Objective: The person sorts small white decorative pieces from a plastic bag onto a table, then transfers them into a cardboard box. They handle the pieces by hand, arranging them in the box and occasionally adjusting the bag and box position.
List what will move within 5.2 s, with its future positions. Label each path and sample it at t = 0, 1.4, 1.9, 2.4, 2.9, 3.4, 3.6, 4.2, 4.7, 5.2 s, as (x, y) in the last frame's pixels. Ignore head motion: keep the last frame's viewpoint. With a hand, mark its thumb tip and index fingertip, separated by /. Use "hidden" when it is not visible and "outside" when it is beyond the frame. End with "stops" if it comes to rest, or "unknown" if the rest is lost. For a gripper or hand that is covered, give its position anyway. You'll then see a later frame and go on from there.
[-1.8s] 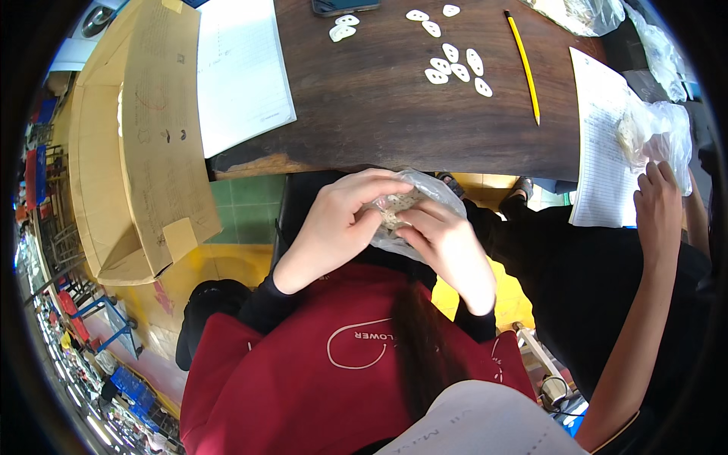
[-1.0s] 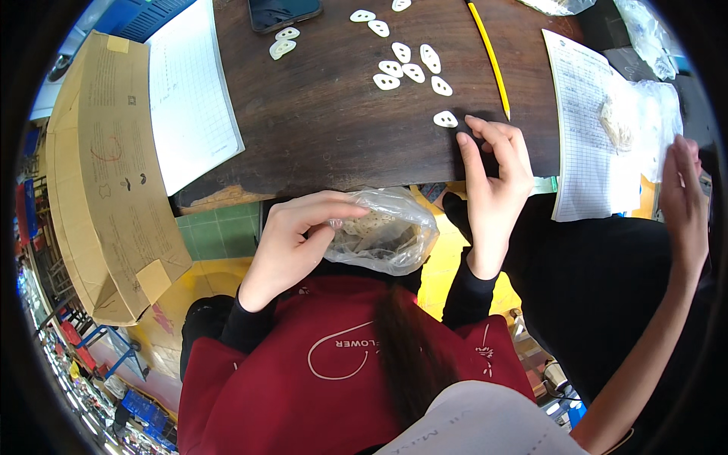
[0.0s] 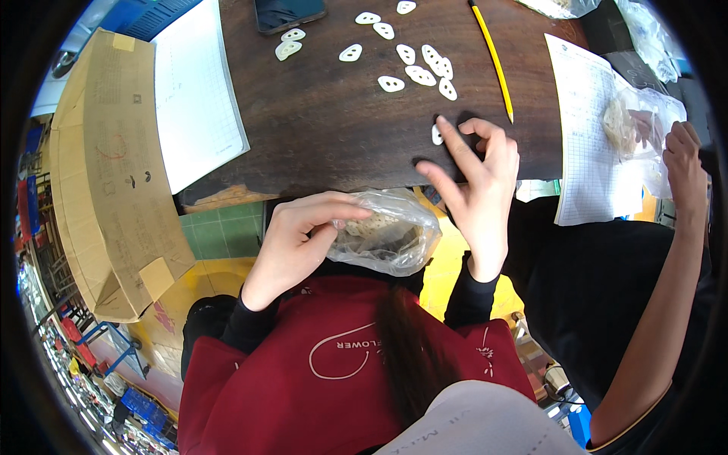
clear plastic bag of white pieces: (386, 232) (368, 214) (369, 217) (373, 223) (373, 224) (373, 224) (370, 225) (370, 230) (372, 217) (359, 220)
small white two-hole piece: hidden hidden hidden hidden hidden (450, 108) (450, 108) (432, 113) (416, 118) hidden
left hand: (329, 225)/(365, 211) (322, 191)/(335, 160) (326, 194)/(343, 163) (328, 202)/(348, 169) (328, 203)/(350, 179) (330, 201)/(350, 178) (328, 216)/(338, 215) (343, 246)/(349, 201) (350, 217)/(359, 188) (340, 225)/(348, 189)
right hand: (424, 175)/(443, 128) (441, 151)/(439, 142) (444, 152)/(441, 142) unknown

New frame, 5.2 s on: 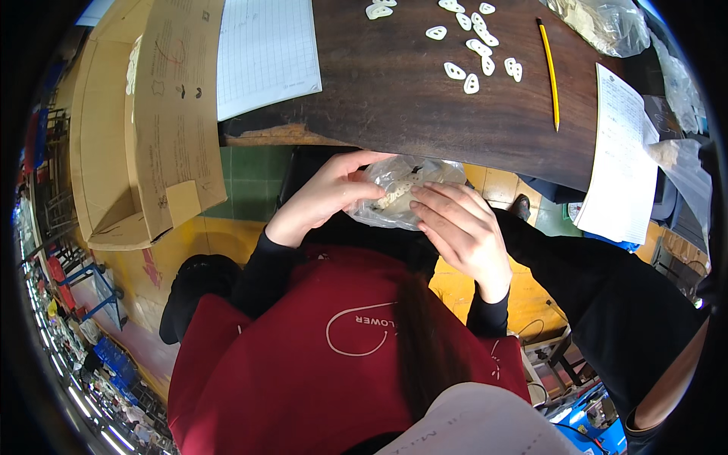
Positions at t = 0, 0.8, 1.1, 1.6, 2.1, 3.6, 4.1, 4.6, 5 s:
clear plastic bag of white pieces: (398, 192) (389, 192) (402, 187) (392, 189) (399, 190) (383, 189) (400, 189) (390, 189) (399, 189)
left hand: (380, 193)/(392, 160) (370, 178)/(361, 178) (366, 174)/(363, 171) (367, 176)/(366, 173) (366, 173)/(367, 165) (363, 180)/(362, 176) (358, 180)/(368, 171) (367, 178)/(361, 174) (364, 175)/(365, 166)
right hand: (423, 227)/(418, 209) (403, 235)/(397, 199) (472, 151)/(477, 113) (430, 212)/(426, 172) (466, 93)/(479, 58) (409, 222)/(399, 188) (477, 71)/(483, 39) (413, 236)/(405, 204) (483, 43)/(482, 10)

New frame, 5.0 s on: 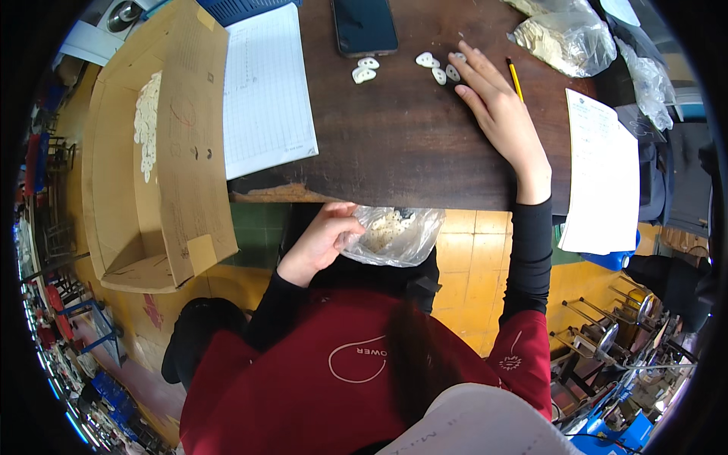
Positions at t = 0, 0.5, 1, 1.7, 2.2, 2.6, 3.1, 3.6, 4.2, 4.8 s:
clear plastic bag of white pieces: (391, 234) (383, 235) (394, 235) (387, 236) (389, 236) (383, 236) (394, 234) (383, 235) (395, 249) (379, 294)
small white two-hole piece: (425, 59) (425, 59) (425, 59) (425, 59) (425, 59) (425, 59) (393, 65) (410, 215) hidden hidden
left hand: (359, 224)/(359, 216) (362, 227)/(359, 224) (360, 228)/(361, 221) (363, 227)/(361, 222) (367, 228)/(369, 220) (363, 227)/(360, 223) (364, 228)/(362, 223) (362, 226)/(368, 222) (350, 244)/(366, 222) (310, 291)/(341, 288)
right hand: (457, 93)/(455, 61) (410, 266)/(400, 237) (428, 106)/(431, 73) (405, 228)/(395, 191) (392, 200)/(379, 160) (410, 257)/(401, 220) (358, 103)/(372, 58) (401, 276)/(394, 223) (445, 259)/(445, 242) (449, 309)/(456, 295)

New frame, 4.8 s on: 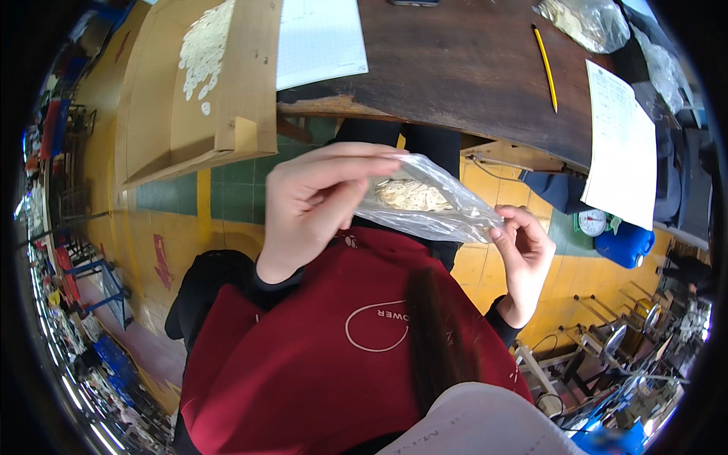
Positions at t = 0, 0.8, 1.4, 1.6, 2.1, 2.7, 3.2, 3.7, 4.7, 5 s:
clear plastic bag of white pieces: (419, 199) (433, 218) (292, 282) (205, 324) (148, 220) (309, 168) (337, 231) (322, 183) (502, 202) (482, 209)
cardboard box with white pieces: (202, 85) (202, 85) (202, 85) (190, 68) (377, 212) (475, 272) (440, 247) (430, 197) (423, 187) (423, 187)
left hand: (352, 178)/(388, 168) (411, 276)/(452, 168) (331, 264)/(341, 249) (210, 334)/(212, 331) (124, 162)/(136, 135) (303, 205)/(301, 184) (324, 251)/(305, 236) (318, 199)/(306, 188) (451, 220)/(465, 193) (485, 215)/(496, 189)
right hand: (482, 237)/(490, 221) (437, 224)/(437, 198) (213, 177)/(167, 145) (236, 158)/(221, 153) (548, 275)/(544, 267) (598, 320)/(597, 316) (537, 233)/(538, 230) (527, 174)/(529, 173) (467, 210)/(461, 184) (645, 286)/(587, 265)

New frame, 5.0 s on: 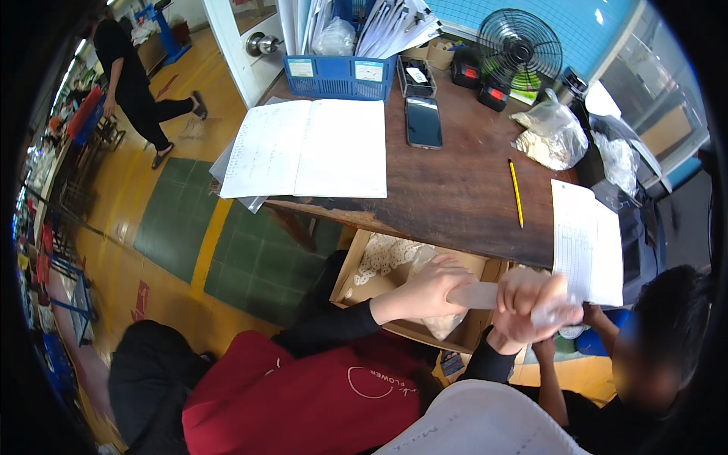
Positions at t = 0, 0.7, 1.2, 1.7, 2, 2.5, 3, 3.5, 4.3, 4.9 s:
clear plastic bag of white pieces: (461, 296) (434, 296) (440, 281) (423, 280) (421, 303) (448, 283) (451, 288) (488, 316) (305, 98) (315, 104)
left hand: (464, 309)/(473, 289) (442, 269)/(458, 267) (453, 288)/(453, 282) (419, 288)/(434, 280) (424, 306)/(444, 280) (440, 288)/(440, 279) (442, 284)/(452, 282) (470, 329)/(476, 308) (293, 103)/(285, 89) (394, 202)/(401, 202)
right hand: (586, 310)/(537, 311) (502, 302)/(488, 310) (458, 291)/(450, 232) (438, 303)/(445, 289) (436, 307)/(436, 295) (447, 290)/(456, 279) (441, 301)/(452, 278) (533, 286)/(530, 287) (547, 283)/(535, 286) (558, 390)/(526, 375)

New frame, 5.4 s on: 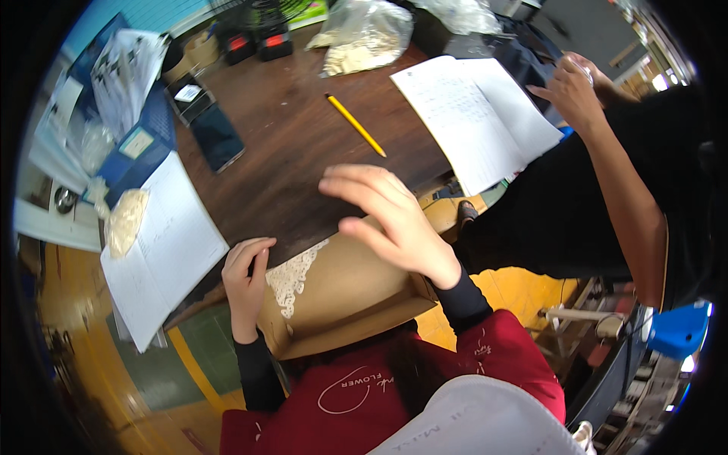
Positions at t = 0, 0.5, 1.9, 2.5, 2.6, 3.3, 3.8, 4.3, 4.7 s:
yellow pencil: (356, 125) (353, 119) (333, 217) (333, 213) (332, 213) (333, 212) (335, 212) (290, 192) (203, 191)
left hand: (264, 250)/(268, 243) (269, 243)/(272, 239) (290, 213)/(285, 185) (290, 209)/(283, 181) unknown
right hand: (343, 228)/(333, 189) (378, 141)/(385, 137) (309, 203)/(302, 185) (308, 200)/(302, 182) (308, 199)/(302, 181) (308, 197)/(303, 179) (311, 196)/(305, 178) (292, 181)/(282, 145) (339, 257)/(337, 246)

